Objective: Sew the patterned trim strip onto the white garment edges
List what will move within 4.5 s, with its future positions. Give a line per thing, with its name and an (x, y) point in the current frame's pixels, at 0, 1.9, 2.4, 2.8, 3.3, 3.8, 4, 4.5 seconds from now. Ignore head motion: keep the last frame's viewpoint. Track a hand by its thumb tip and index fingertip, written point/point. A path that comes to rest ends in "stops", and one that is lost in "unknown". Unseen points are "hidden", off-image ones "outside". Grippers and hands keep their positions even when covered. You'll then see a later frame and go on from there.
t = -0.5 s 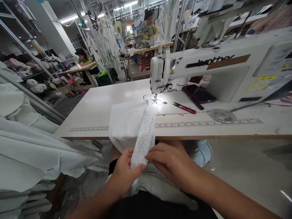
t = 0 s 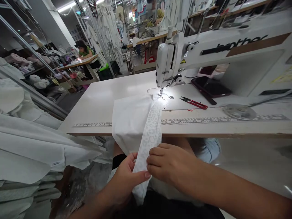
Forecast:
white garment with patterned trim: (139, 128) (149, 131) (151, 122) (148, 125) (144, 120) (145, 114) (147, 111) (149, 112)
left hand: (153, 173)/(146, 157) (165, 107)/(165, 105) (160, 99)/(162, 98) (165, 108)/(166, 102) (172, 124)/(173, 117) (169, 117)/(171, 111) (167, 112)/(169, 107) (160, 98)/(162, 98)

